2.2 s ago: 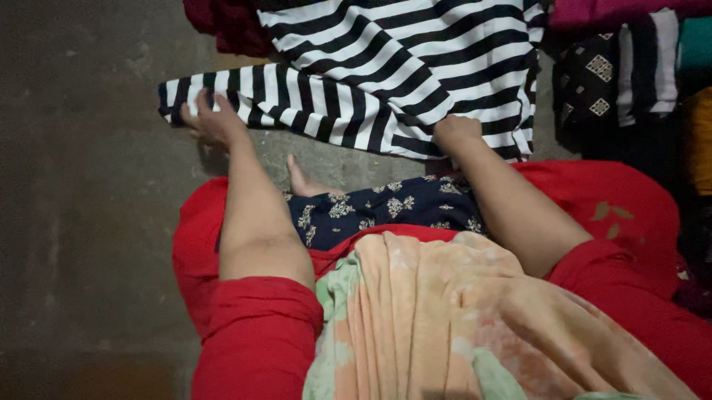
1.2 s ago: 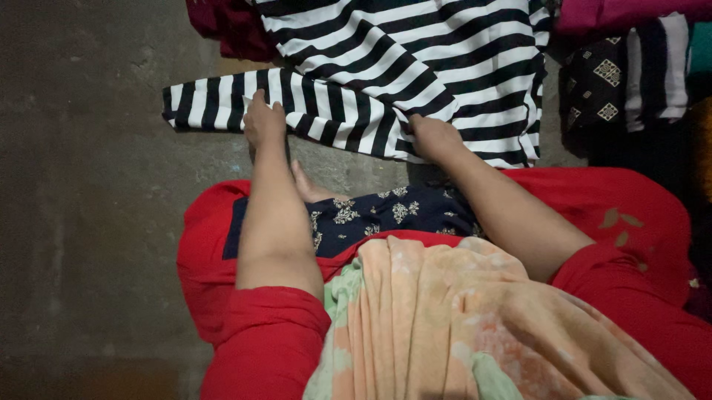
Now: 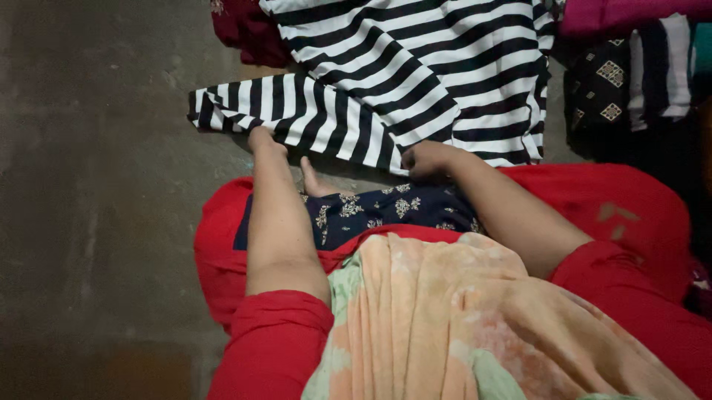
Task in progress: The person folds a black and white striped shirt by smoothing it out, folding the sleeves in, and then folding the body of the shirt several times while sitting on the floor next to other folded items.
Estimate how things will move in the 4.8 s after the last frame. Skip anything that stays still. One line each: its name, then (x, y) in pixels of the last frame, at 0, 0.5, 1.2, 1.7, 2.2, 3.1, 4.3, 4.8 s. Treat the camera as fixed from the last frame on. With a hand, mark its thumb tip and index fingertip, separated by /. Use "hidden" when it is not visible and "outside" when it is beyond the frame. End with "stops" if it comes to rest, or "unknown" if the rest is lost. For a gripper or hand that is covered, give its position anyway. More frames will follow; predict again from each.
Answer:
black and white striped shirt: (417, 71) (415, 72) (413, 73) (417, 86) (426, 98) (430, 105) (432, 107) (429, 92)
left hand: (270, 122)/(275, 124) (254, 141)/(263, 144) (275, 160)/(278, 165) (279, 165)/(281, 171) (286, 155)/(286, 162) (272, 149)/(272, 155) (372, 169)/(370, 159) (377, 177)/(379, 170)
right hand: (417, 176)/(410, 173) (423, 180)/(421, 172) (445, 191)/(443, 187) (449, 195)/(446, 190) (445, 194)/(441, 188) (448, 192)/(440, 185) (450, 200)/(438, 197) (443, 196)/(443, 189)

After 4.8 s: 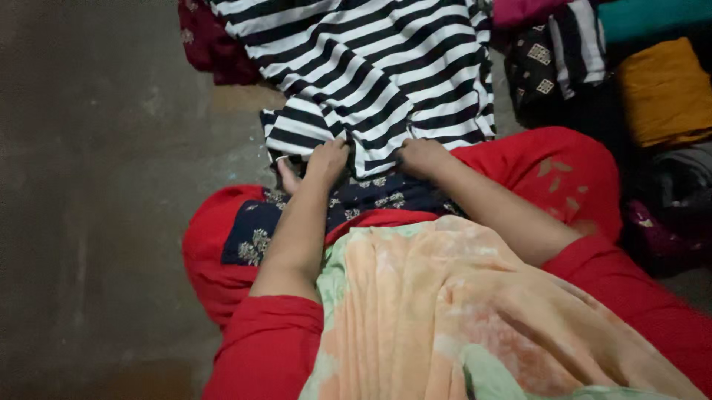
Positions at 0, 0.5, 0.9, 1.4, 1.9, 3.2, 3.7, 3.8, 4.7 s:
black and white striped shirt: (376, 69) (367, 66) (359, 74) (359, 81) (352, 72) stops
left hand: (342, 156)/(343, 150) (262, 148)/(263, 146) (245, 152)/(243, 149) (271, 141)/(249, 129) (294, 127)/(263, 105) (318, 156)/(277, 110) (317, 157)/(276, 110) (316, 160)/(276, 108) (280, 115)/(258, 105)
right hand: (402, 166)/(402, 159) (400, 170)/(400, 161) (401, 169)/(402, 162) (426, 123)/(417, 118) (387, 131)/(367, 104) (383, 99)/(380, 94) (389, 119)/(371, 111) (392, 122)/(375, 112) (434, 86)/(423, 79)

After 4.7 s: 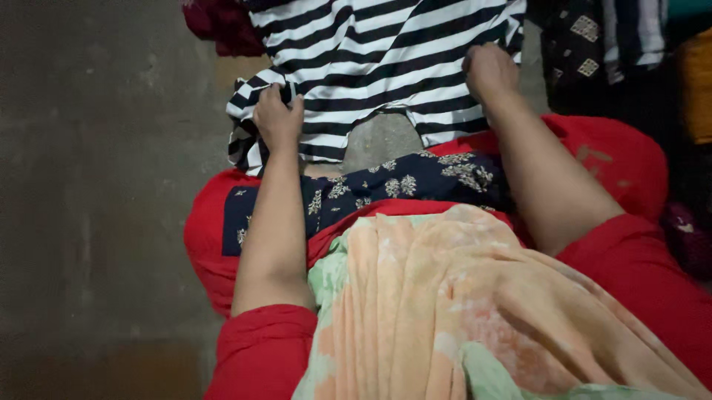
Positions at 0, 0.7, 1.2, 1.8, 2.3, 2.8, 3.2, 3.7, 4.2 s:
black and white striped shirt: (384, 53) (371, 39) (364, 40) (355, 44) (349, 44) (327, 37) (328, 39) (325, 36) (331, 38)
left hand: (301, 98)/(277, 87) (305, 113)/(293, 89) (373, 142)/(374, 116) (367, 142)/(359, 121) (361, 143)/(363, 143) (305, 148)/(302, 151) (303, 133)/(295, 127) (342, 156)/(324, 117) (313, 124)/(313, 120)
right hand: (476, 70)/(463, 62) (435, 138)/(434, 130) (374, 142)/(366, 140) (428, 97)/(439, 78) (431, 82)/(435, 66) (417, 115)/(402, 101) (417, 114)/(410, 102) (385, 131)/(386, 129) (399, 79)/(394, 70)

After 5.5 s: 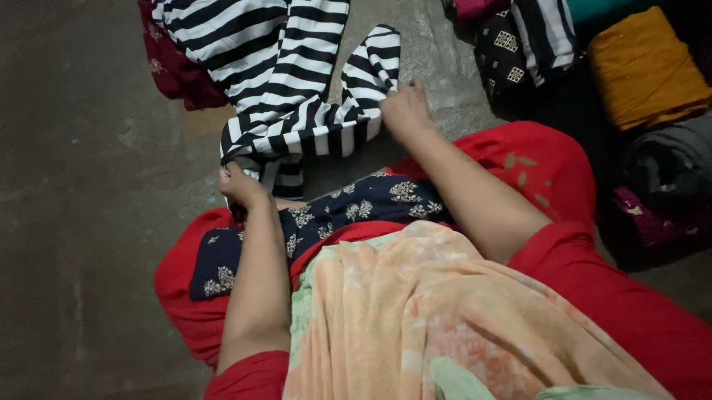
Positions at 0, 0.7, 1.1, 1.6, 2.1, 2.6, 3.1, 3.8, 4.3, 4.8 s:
left hand: (230, 161)/(240, 161) (230, 167)/(241, 164) (232, 167)/(243, 164) (234, 164)/(244, 167) (244, 162)/(252, 169) (256, 152)/(256, 153) (266, 155)/(266, 156) (288, 157)/(283, 155) (322, 178)/(316, 175) (300, 154)/(293, 137)
right hand: (394, 109)/(393, 111) (413, 111)/(407, 91) (422, 119)/(439, 106) (402, 132)/(401, 110) (433, 111)/(454, 93) (416, 128)/(425, 110) (435, 121)/(453, 121) (463, 60)/(475, 39) (463, 52)/(484, 23) (349, 121)/(331, 99)

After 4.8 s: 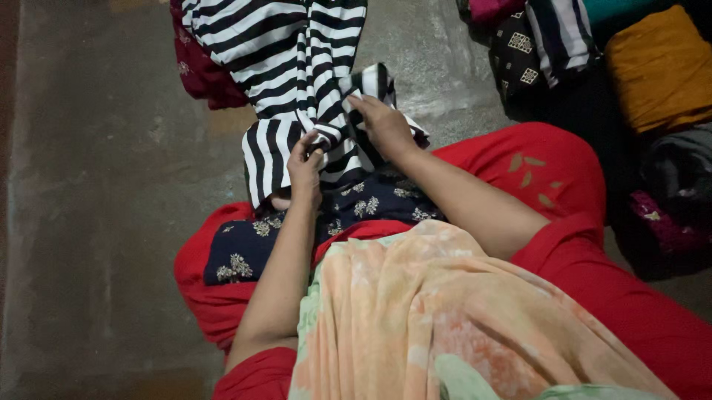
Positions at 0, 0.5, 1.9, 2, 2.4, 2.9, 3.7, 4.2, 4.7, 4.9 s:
left hand: (320, 152)/(315, 135) (274, 148)/(255, 118) (297, 144)/(299, 137) (297, 137)/(300, 118) (341, 134)/(335, 106) (342, 139)/(328, 106) (336, 124)/(322, 106) (325, 125)/(322, 109) (352, 131)/(356, 116) (352, 130)/(352, 108)
right hand: (368, 120)/(350, 98) (414, 89)/(418, 65) (412, 82)/(412, 57) (409, 83)/(410, 58) (365, 112)/(374, 66) (351, 120)/(362, 72) (341, 134)/(346, 78) (347, 120)/(341, 67) (359, 130)/(356, 114) (362, 129)/(352, 104)

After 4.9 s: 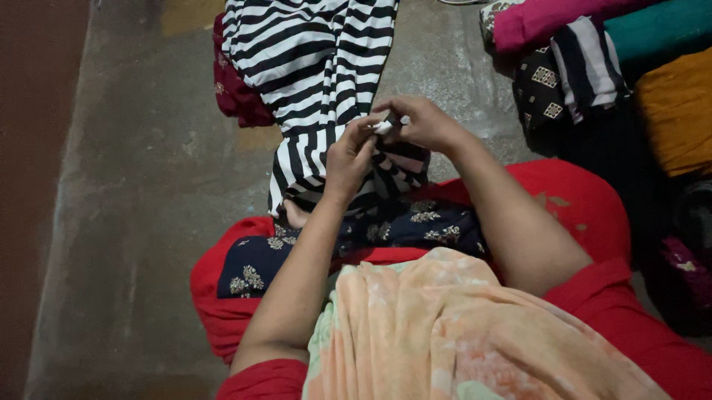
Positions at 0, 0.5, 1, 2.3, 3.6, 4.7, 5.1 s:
black and white striped shirt: (326, 96) (327, 101) (333, 107) (344, 93) (343, 92) (338, 100) (335, 93)
left hand: (375, 138)/(377, 117) (357, 142)/(349, 114) (342, 161)/(357, 146) (332, 165)/(330, 159) (327, 160)/(326, 156) (357, 147)/(356, 141) (330, 164)/(326, 154)
right hand: (384, 138)/(376, 113) (398, 103)/(389, 96) (423, 59)/(420, 57) (576, 19)/(575, 4) (579, 31)/(603, 11) (374, 144)/(365, 140) (373, 139)/(360, 133)

